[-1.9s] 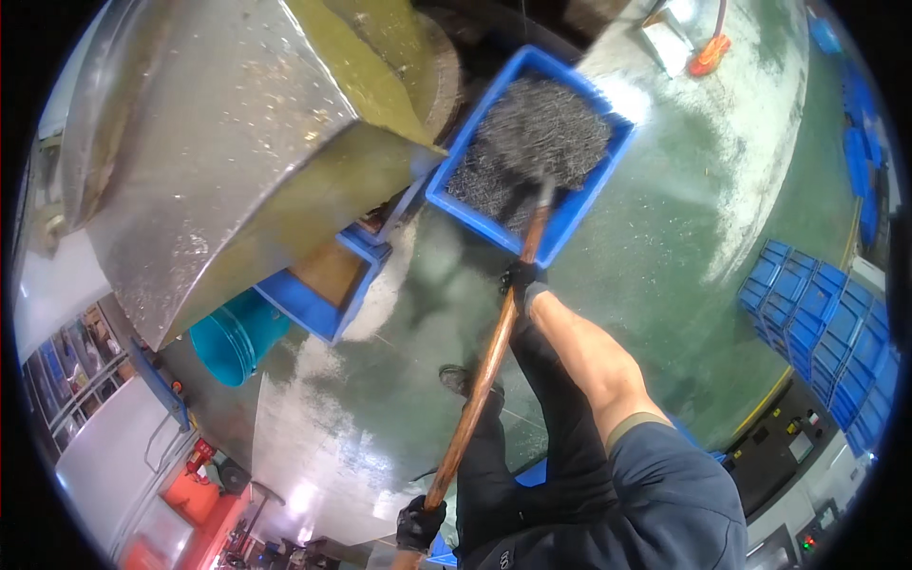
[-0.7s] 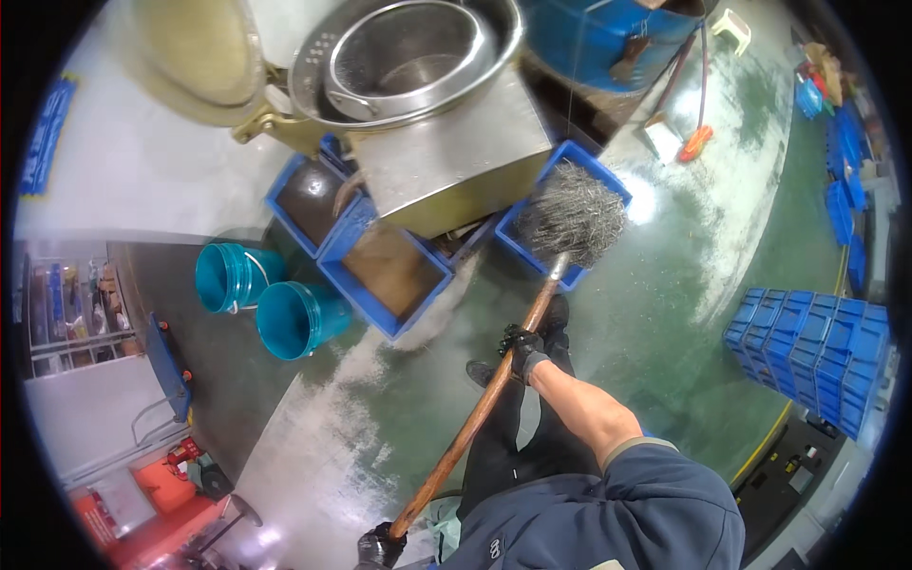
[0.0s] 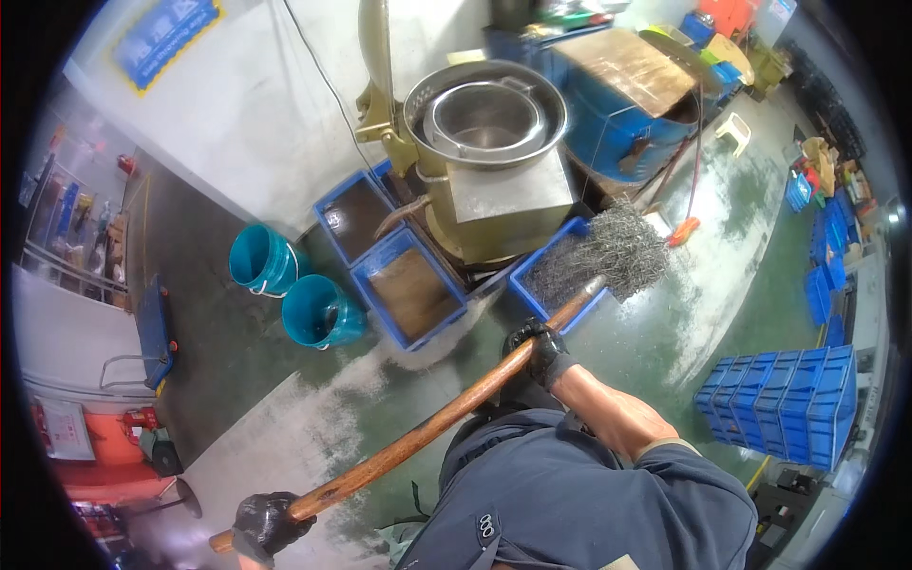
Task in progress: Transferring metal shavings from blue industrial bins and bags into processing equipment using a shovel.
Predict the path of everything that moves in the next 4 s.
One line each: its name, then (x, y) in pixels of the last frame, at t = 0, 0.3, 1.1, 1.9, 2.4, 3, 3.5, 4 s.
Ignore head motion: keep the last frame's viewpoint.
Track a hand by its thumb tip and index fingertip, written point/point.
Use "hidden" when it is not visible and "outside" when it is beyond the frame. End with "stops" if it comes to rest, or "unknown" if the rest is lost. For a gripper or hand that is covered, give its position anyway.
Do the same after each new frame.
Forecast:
wooden-handled metal shovel: (496, 379) (502, 349) (400, 230) (465, 282) (461, 318) (635, 207) (541, 209) (499, 321)
left hand: (313, 522)/(300, 509) (311, 511)/(300, 498) (319, 521)/(312, 515) (374, 515)/(366, 506) (313, 342)/(322, 312) (568, 164)/(591, 163) (603, 197)/(611, 191) (420, 361)/(428, 334)
right hand: (528, 326)/(528, 328) (539, 298)/(538, 303) (407, 168)/(407, 169) (461, 257)/(446, 265) (517, 293)/(510, 291) (572, 254)/(565, 252) (540, 251)/(533, 245) (526, 301)/(513, 298)

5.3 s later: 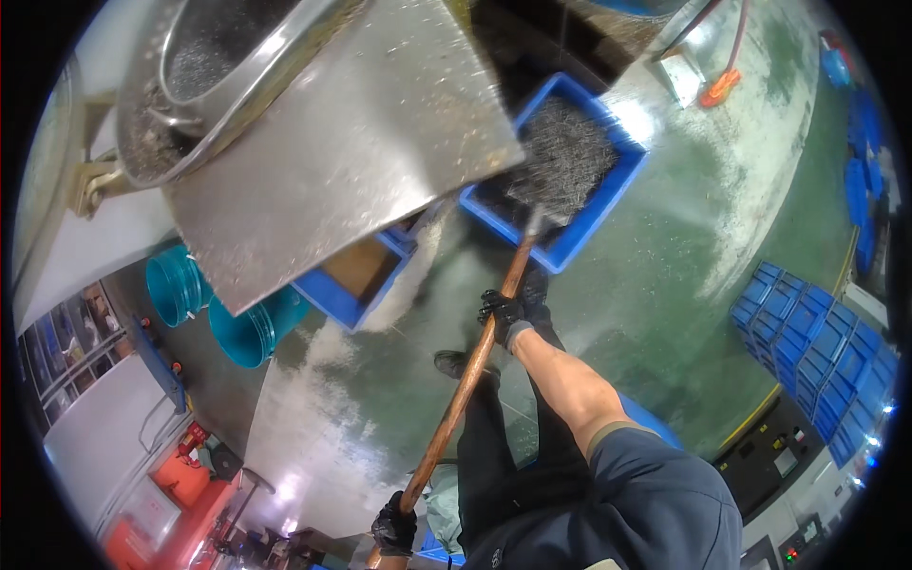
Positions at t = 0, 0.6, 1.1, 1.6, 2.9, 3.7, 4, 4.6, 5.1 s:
wooden-handled metal shovel: (489, 335) (425, 467) (382, 563) outside (335, 494) (401, 408) (394, 457) (456, 356) (499, 295)
left hand: (412, 510)/(405, 499) outside/(331, 565) outside outside (346, 569)/(339, 561) outside outside (371, 480)/(366, 462) (419, 430)/(414, 420)
right hand: (487, 298)/(486, 295) (458, 366)/(456, 370) (443, 439)/(441, 449) (245, 431)/(257, 444) (303, 531)/(293, 501) (458, 275)/(432, 271) (446, 304)/(421, 307) (536, 342)/(510, 345) (522, 259)/(522, 256)

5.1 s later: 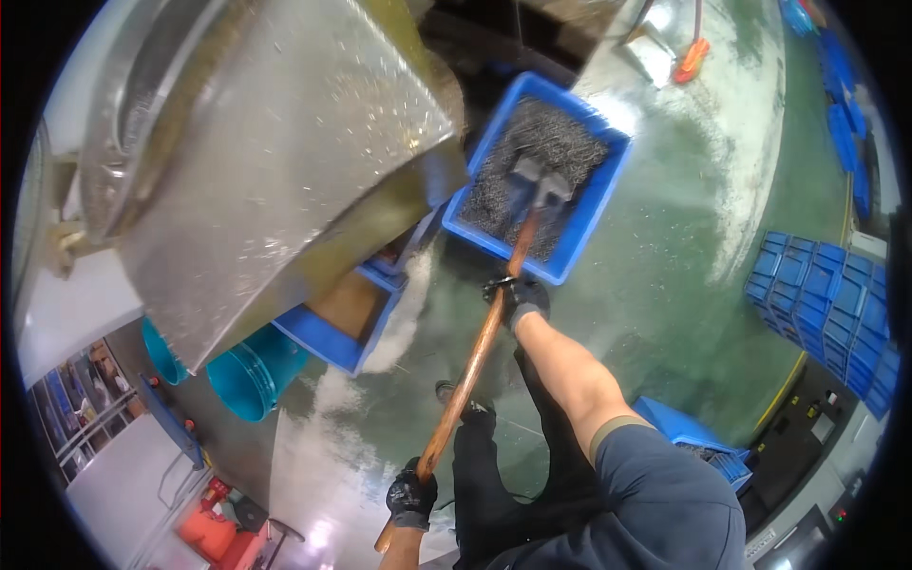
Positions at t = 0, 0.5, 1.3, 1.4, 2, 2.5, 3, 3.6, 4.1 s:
wooden-handled metal shovel: (492, 321) (483, 334) (422, 539) outside outside (200, 565) (339, 560) (374, 548) (329, 451)
left hand: (429, 474)/(423, 463) (424, 470)/(420, 462) outside outside outside outside outside outside unknown
right hand: (511, 278)/(510, 275) (489, 286)/(490, 286) (443, 439)/(445, 434) (427, 473)/(427, 466) (99, 507)/(115, 514) (94, 447)/(120, 465) outside (438, 351)/(426, 362) (419, 250)/(371, 245)

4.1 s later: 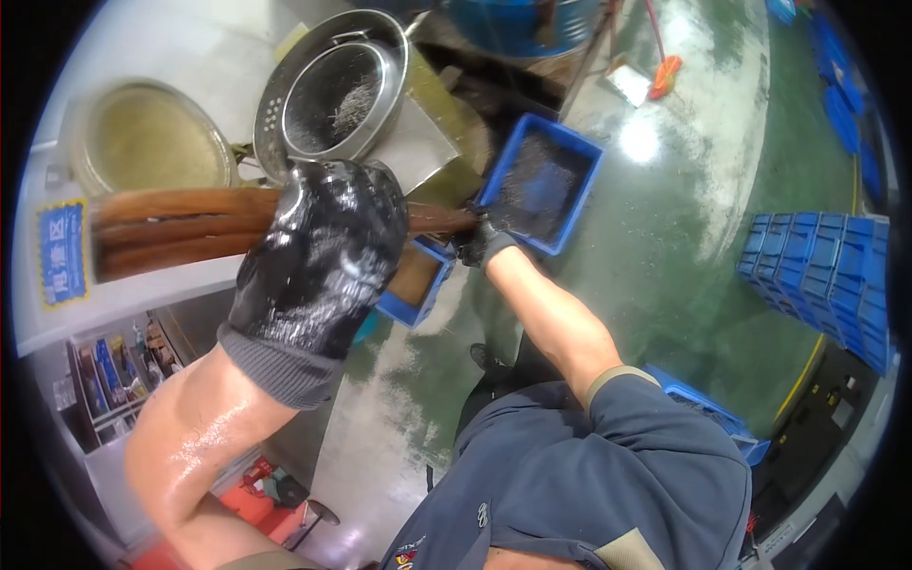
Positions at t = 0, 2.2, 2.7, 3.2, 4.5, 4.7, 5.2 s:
wooden-handled metal shovel: (425, 219) (294, 431) outside outside (248, 519) (218, 489) (165, 314)
left hand: (345, 221)/(362, 180) (351, 486)/(358, 479) (331, 537)/(333, 530) (372, 535)/(353, 531) (350, 469)/(349, 466) (309, 413)/(309, 408) (245, 271)/(251, 266)
right hand: (458, 206)/(436, 202) (462, 311)/(463, 310) (373, 321)/(377, 326) (275, 279)/(277, 288) (574, 352)/(574, 352) (560, 374)/(560, 380) (531, 495)/(529, 490)

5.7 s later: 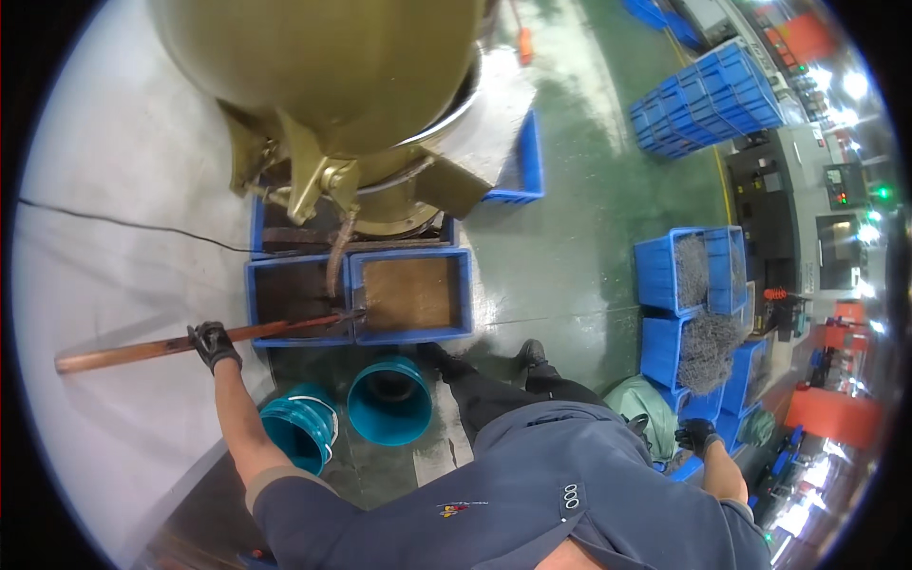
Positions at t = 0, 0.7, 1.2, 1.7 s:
wooden-handled metal shovel: (245, 333) (579, 269) stops
left hand: (210, 327)/(207, 328) (438, 359)/(425, 352) (472, 278)/(469, 281) (479, 248)/(479, 260)
right hand: (683, 417)/(677, 421) (641, 392)/(644, 386) (619, 231)/(612, 223) (587, 133)/(588, 137)

